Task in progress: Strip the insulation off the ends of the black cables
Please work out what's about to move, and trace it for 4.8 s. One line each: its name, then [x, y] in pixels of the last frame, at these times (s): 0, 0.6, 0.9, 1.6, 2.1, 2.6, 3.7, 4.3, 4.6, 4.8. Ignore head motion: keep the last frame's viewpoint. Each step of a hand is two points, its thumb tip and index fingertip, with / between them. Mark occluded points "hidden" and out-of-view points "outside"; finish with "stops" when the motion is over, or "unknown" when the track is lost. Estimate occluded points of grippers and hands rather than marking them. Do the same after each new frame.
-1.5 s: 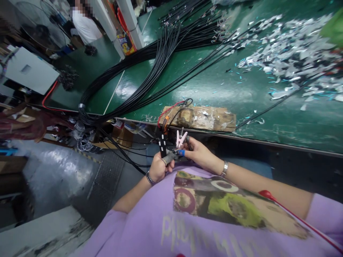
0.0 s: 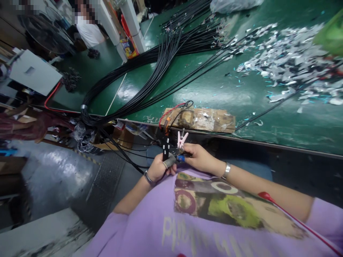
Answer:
bunch of black cables: [166, 153] [163, 159] [164, 155] [167, 164] [169, 171] [171, 172] [170, 171] [170, 172] [173, 172] [168, 170]
left hand: [177, 157]/[174, 163] [173, 161]/[172, 161] [170, 153]/[173, 151] [174, 162]/[174, 160] [177, 170]/[174, 167] [179, 171]/[175, 167] [177, 170]/[175, 167] [179, 172]/[174, 168] [178, 169]/[175, 170] [175, 169]/[175, 167]
right hand: [180, 157]/[179, 160] [185, 146]/[188, 152] [185, 132]/[186, 145] [183, 142]/[183, 149] [188, 165]/[179, 166] [190, 166]/[184, 171] [187, 166]/[186, 171] [185, 158]/[185, 158] [183, 162]/[184, 155] [187, 151]/[191, 150]

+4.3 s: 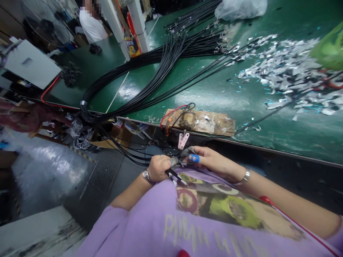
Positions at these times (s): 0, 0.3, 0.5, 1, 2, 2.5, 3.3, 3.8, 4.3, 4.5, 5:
bunch of black cables: [170, 172] [172, 172] [168, 170] [169, 167] [168, 157] [169, 157] [168, 161] [171, 165] [162, 160] [165, 159] [166, 155]
small black snips: hidden hidden [198, 145] [197, 147] [193, 151] [193, 151] [200, 159] [195, 153] stops
left hand: [179, 172]/[174, 168] [178, 169]/[174, 170] [176, 169]/[174, 167] [178, 166]/[174, 167] [174, 153]/[175, 153] [175, 153]/[175, 155] [177, 161]/[176, 157] [183, 171]/[179, 167] [172, 163]/[169, 166] [178, 166]/[173, 168] [182, 162]/[174, 168]
right hand: [186, 159]/[185, 159] [183, 162]/[184, 155] [187, 152]/[191, 151] [178, 160]/[183, 160] [183, 135]/[184, 143] [182, 136]/[184, 143] [190, 145]/[187, 156] [182, 163]/[188, 163] [183, 163]/[184, 161] [181, 165]/[182, 162] [191, 159]/[184, 161]

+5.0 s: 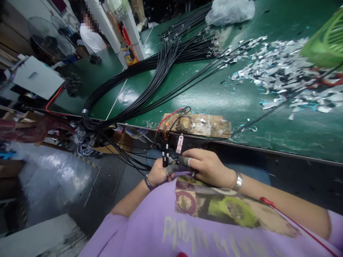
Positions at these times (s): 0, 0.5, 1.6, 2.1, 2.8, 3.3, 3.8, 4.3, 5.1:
bunch of black cables: [165, 160] [163, 158] [163, 158] [165, 160] [166, 158] [164, 156] [162, 154] [169, 160] [164, 156]
left hand: [180, 166]/[173, 172] [177, 164]/[173, 171] [176, 164]/[172, 172] [179, 167]/[172, 175] [181, 164]/[173, 166] [177, 162]/[173, 168] [173, 157]/[172, 163] [176, 171]/[175, 177] [173, 156]/[173, 158]
right hand: [190, 163]/[183, 165] [179, 164]/[183, 163] [179, 165]/[182, 164] [177, 166]/[183, 163] [177, 161]/[182, 160] [183, 166]/[182, 168] [175, 163]/[175, 159] [180, 176]/[182, 172] [179, 137]/[179, 148]

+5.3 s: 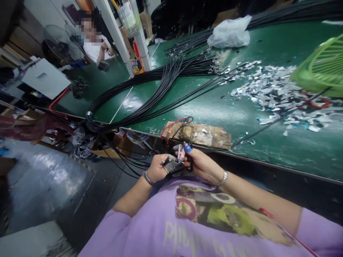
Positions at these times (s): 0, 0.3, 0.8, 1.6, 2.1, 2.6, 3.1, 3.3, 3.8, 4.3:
bunch of black cables: [167, 162] [168, 162] [167, 169] [176, 173] [184, 176] [188, 179] [183, 179] [181, 178] [170, 171] [174, 174]
small black snips: [191, 162] [191, 163] [195, 164] [191, 170] [199, 174] hidden hidden hidden hidden hidden
left hand: [178, 163]/[175, 167] [180, 163]/[175, 168] [178, 170]/[176, 173] [190, 182]/[182, 182] [193, 185]/[185, 190] [189, 183]/[187, 188] [190, 184]/[182, 195] [186, 181]/[182, 191] [184, 172]/[178, 179] [177, 175]/[177, 177]
right hand: [181, 146]/[182, 156] [182, 146]/[181, 155] [187, 149]/[184, 159] [180, 175]/[182, 174] [185, 180]/[187, 178] [195, 186]/[195, 182] [186, 181]/[186, 179] [189, 183]/[188, 183] [190, 177]/[184, 173] [186, 180]/[179, 177]

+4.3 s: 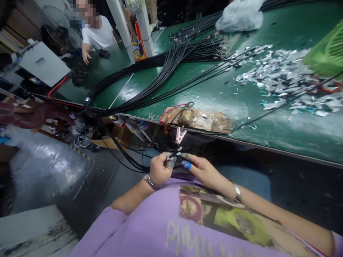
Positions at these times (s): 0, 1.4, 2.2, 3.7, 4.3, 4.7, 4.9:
left hand: [173, 160]/[173, 162] [183, 169]/[173, 172] [173, 166]/[173, 168] [183, 163]/[174, 164] [177, 159]/[174, 165] [173, 161]/[169, 163] [171, 163]/[169, 165]
right hand: [181, 162]/[174, 161] [181, 159]/[186, 166] [191, 166]/[185, 160] [180, 160]/[184, 160] [179, 158]/[182, 159] [180, 162]/[182, 161] [176, 161]/[180, 161]

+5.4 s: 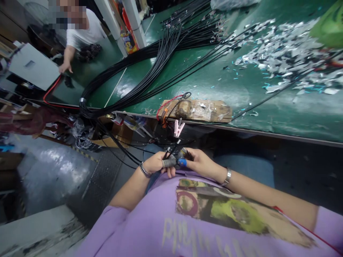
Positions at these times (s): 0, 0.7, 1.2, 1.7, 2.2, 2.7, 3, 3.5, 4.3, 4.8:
bunch of black cables: [167, 156] [173, 164] [175, 168] [162, 155] [156, 152] [159, 153] [159, 152] [160, 152] [161, 152] [154, 149]
small black snips: [189, 155] [192, 153] [192, 154] hidden hidden hidden [188, 144] [189, 143] [186, 147] hidden
left hand: [179, 162]/[174, 168] [171, 164]/[173, 166] [172, 166]/[171, 169] [170, 155]/[169, 159] [169, 151]/[167, 158] [172, 152]/[168, 160] [171, 153]/[168, 158] [173, 154]/[168, 159] [173, 153]/[168, 157] [163, 149]/[160, 158]
right hand: [176, 163]/[182, 161] [178, 161]/[183, 160] [178, 162]/[183, 159] [174, 163]/[179, 165] [181, 154]/[174, 154] [178, 156]/[181, 160] [176, 150]/[177, 146] [176, 150]/[179, 145] [177, 154]/[177, 148] [179, 155]/[177, 154]

